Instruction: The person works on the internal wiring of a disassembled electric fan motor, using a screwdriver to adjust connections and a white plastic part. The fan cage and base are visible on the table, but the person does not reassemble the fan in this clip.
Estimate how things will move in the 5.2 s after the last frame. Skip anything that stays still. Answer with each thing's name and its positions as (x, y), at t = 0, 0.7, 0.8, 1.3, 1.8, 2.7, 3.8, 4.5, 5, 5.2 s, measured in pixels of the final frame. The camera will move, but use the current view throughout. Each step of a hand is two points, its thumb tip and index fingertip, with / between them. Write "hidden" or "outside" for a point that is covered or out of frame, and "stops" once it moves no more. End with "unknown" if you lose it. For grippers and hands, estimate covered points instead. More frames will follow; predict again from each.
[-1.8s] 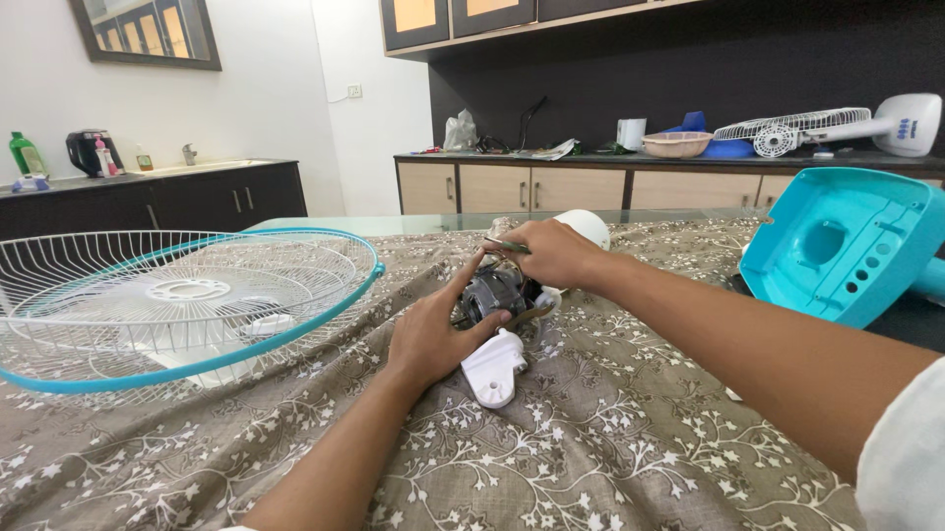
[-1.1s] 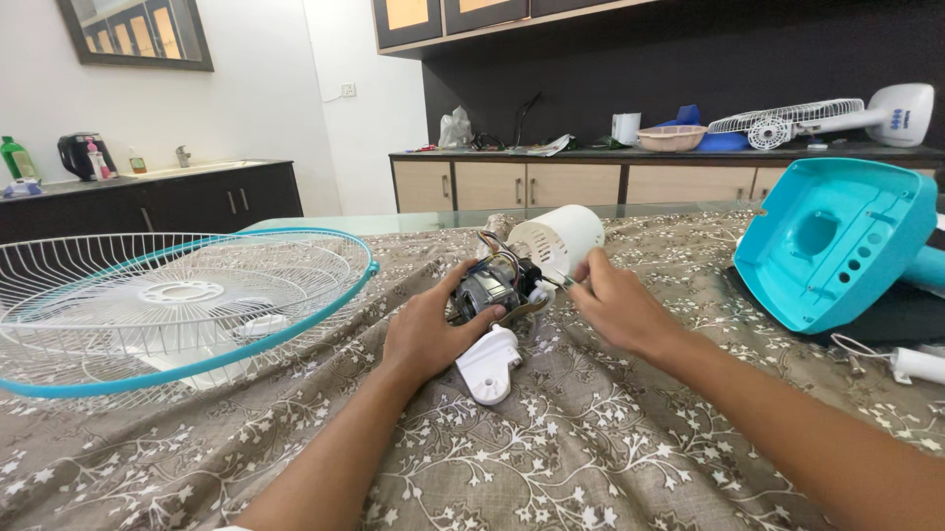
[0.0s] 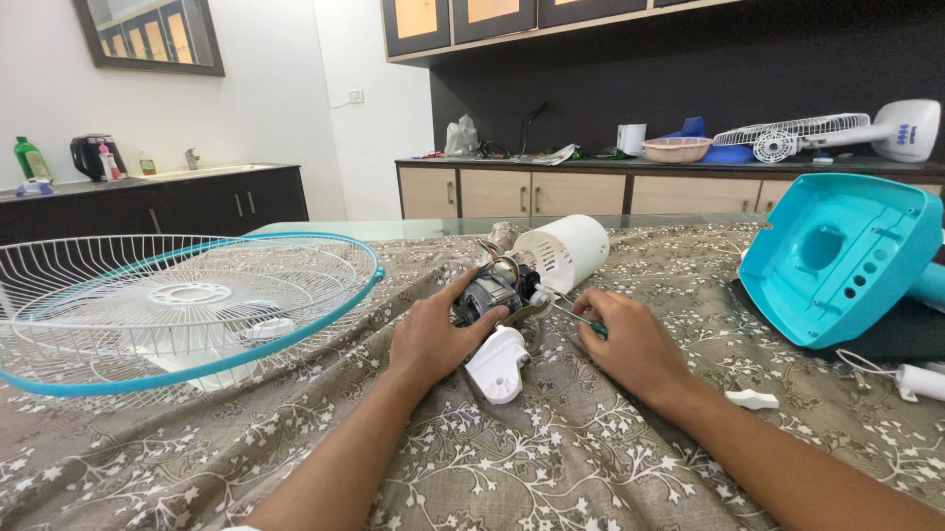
white plastic motor bracket: (498, 366) (498, 366) (498, 366) (498, 366) (498, 366) (498, 366) (494, 347) (495, 345) (490, 339) (491, 338)
green-handled screwdriver: (588, 322) (569, 306) (568, 306) (587, 317) hidden hidden (691, 361) stops
left hand: (505, 317)/(474, 267) (508, 321)/(476, 267) (508, 322)/(477, 267) (507, 322)/(458, 257) (491, 297)/(454, 275) (510, 321)/(476, 277) (491, 301)/(456, 283) stops
right hand: (580, 324)/(581, 311) (579, 318)/(577, 315) (579, 318)/(577, 314) (582, 323)/(583, 315) (638, 338)/(647, 334) (636, 340)/(633, 325) (499, 377)/(499, 342) (487, 380)/(500, 341) (479, 378)/(504, 336) (478, 371)/(507, 338)

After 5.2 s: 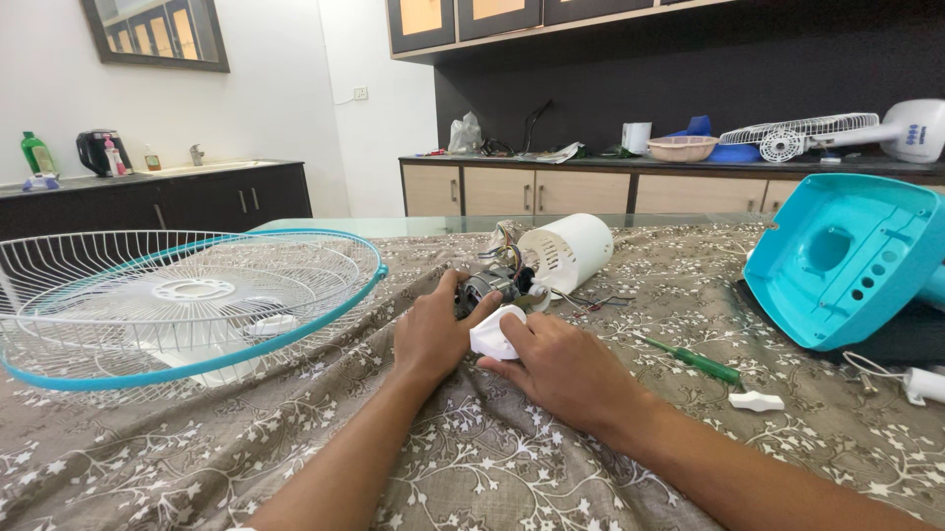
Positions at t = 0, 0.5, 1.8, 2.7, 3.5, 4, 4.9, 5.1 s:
white plastic motor bracket: (496, 335) (501, 324) (531, 323) (525, 319) (502, 327) stops
right hand: (483, 368)/(512, 335) (492, 340)/(522, 328) (551, 308)/(543, 339) (514, 333)/(527, 302) (504, 347)/(520, 333) (520, 351)/(510, 322) (778, 368)/(763, 358) (736, 372)/(723, 360)

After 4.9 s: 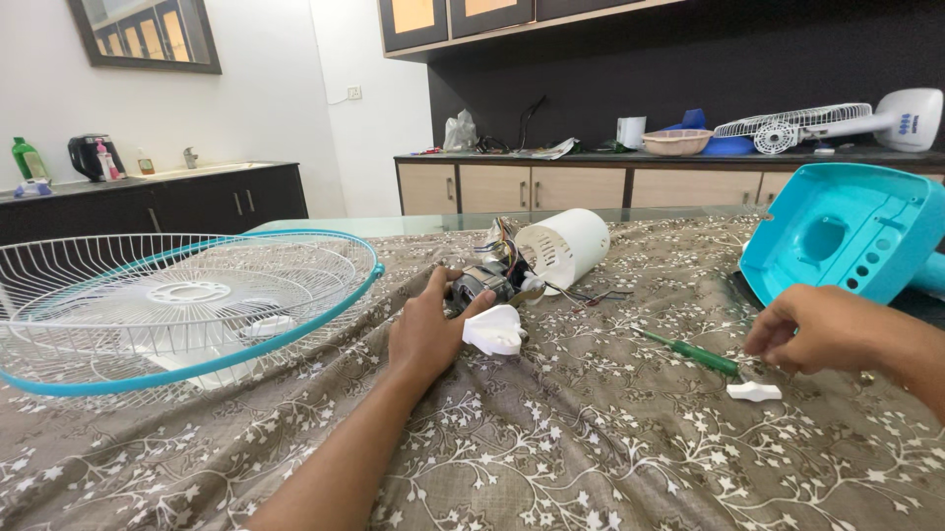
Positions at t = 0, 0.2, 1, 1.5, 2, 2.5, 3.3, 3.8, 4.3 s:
white plastic motor bracket: (493, 330) (493, 330) (493, 330) (500, 350) (503, 359) (506, 355) (495, 330) (493, 339) (494, 338)
green-handled screwdriver: (695, 354) (691, 351) hidden hidden hidden hidden (661, 359) stops
left hand: (497, 298)/(456, 278) (495, 297)/(456, 279) (492, 298)/(453, 278) (507, 328)/(453, 278) (508, 363)/(466, 267) (513, 349)/(461, 272) (493, 319)/(444, 274) stops
right hand: (771, 360)/(756, 350) (729, 364)/(717, 353) (629, 341)/(609, 335) (622, 339)/(605, 335) (614, 334)/(610, 328) (592, 331)/(593, 318) (544, 322)/(534, 314) (538, 333)/(528, 328) (536, 334)/(529, 329)

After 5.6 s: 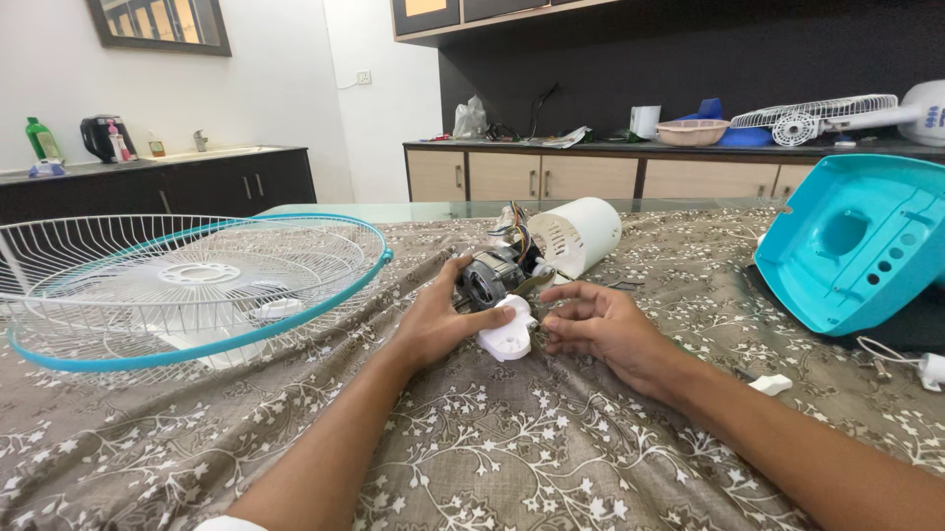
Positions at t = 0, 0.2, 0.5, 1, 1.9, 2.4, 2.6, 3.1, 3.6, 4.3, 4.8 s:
right hand: (552, 323)/(543, 301) (550, 330)/(543, 310) (551, 327)/(542, 312) (550, 328)/(545, 332) (542, 343)/(540, 340) (542, 344)/(543, 336) (542, 345)/(544, 339) (536, 351)/(545, 327) (539, 348)/(554, 334) (537, 346)/(546, 338) (536, 347)/(546, 339)

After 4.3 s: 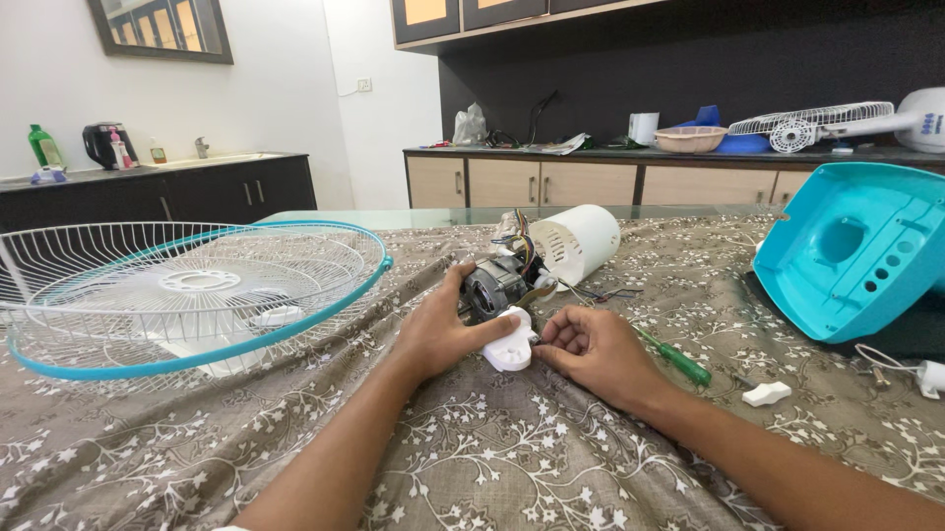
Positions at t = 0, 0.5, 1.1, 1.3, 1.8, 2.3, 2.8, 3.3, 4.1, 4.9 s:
white plastic motor bracket: (508, 342) (508, 339) (504, 323) (503, 314) (504, 314) (511, 324) (520, 312) (522, 312) (513, 327) (507, 348)
green-handled screwdriver: (675, 358) (675, 358) (632, 334) (617, 325) (576, 302) (524, 359) (539, 333) (548, 328) hidden (595, 308)
left hand: (514, 328)/(467, 266) (514, 328)/(467, 268) (507, 307)/(458, 265) (503, 297)/(452, 263) (499, 285)/(453, 260) (492, 287)/(465, 263) (493, 287)/(466, 264) (495, 289)/(468, 263) (494, 296)/(470, 267) (508, 309)/(479, 256)
right hand: (537, 353)/(546, 345) (537, 354)/(546, 346) (608, 316)/(609, 305) (655, 337)/(664, 318) (552, 328)/(566, 296) (524, 361)/(525, 323) (530, 336)/(527, 308) (521, 321)/(531, 304) (520, 353)/(533, 313) (587, 321)/(596, 313)

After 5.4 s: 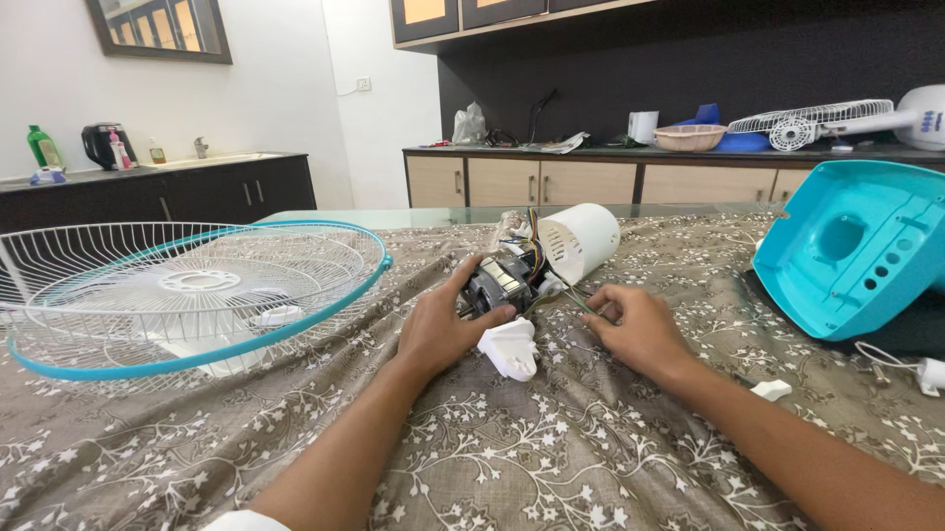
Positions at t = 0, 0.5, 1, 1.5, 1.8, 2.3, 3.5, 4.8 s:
white plastic motor bracket: (509, 348) (509, 348) (509, 348) (507, 331) (505, 324) (498, 325) (510, 310) (537, 302)
green-handled screwdriver: (595, 310) (600, 306) (593, 299) (531, 366) (525, 361) (507, 370) (531, 336) (586, 295)
left hand: (514, 317)/(477, 255) (509, 313)/(471, 255) (510, 311)/(467, 258) (510, 307)/(465, 255) (508, 304)/(462, 256) (505, 299)/(457, 255) (497, 298)/(457, 255) (511, 297)/(454, 255)
right hand: (583, 319)/(589, 308) (591, 308)/(583, 293) (550, 319)/(572, 305) (511, 360)/(514, 330) (510, 358)/(511, 326) (519, 368)/(490, 326) (535, 344)/(520, 298) (561, 288)/(555, 314)

